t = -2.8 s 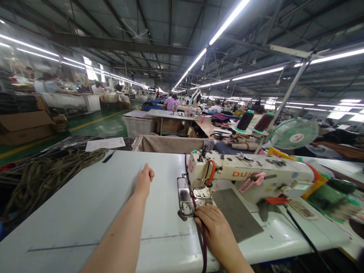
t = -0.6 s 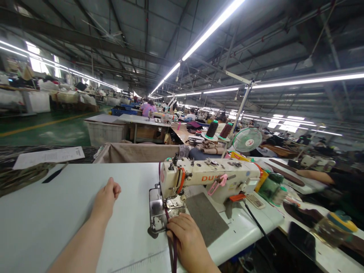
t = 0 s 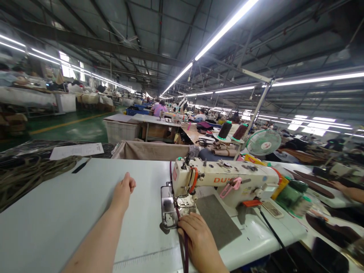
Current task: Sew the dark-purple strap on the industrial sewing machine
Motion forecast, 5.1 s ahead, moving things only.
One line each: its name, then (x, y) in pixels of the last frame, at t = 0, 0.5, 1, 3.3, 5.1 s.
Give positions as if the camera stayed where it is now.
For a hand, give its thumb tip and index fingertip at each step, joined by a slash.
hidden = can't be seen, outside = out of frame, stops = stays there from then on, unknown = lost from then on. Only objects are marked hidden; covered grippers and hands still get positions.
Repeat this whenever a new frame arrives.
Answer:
dark-purple strap: (185, 234) (184, 234) (185, 234) (179, 219) (179, 217)

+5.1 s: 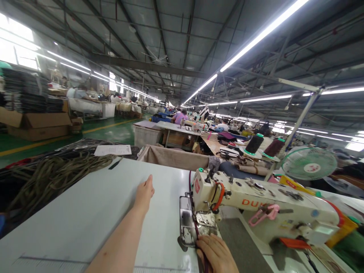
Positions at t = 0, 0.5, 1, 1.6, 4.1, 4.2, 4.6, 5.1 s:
dark-purple strap: (198, 237) (197, 235) (197, 234) (201, 248) (200, 251) (200, 252) (201, 254) (202, 255)

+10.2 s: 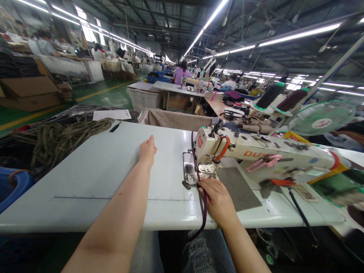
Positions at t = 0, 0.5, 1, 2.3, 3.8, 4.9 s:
dark-purple strap: (203, 190) (204, 191) (204, 190) (201, 182) (204, 192) (195, 191)
right hand: (202, 187)/(196, 183) (202, 187)/(197, 183) (203, 187)/(196, 182) (203, 188)/(197, 183) (201, 187)/(197, 183) (192, 186)/(184, 186)

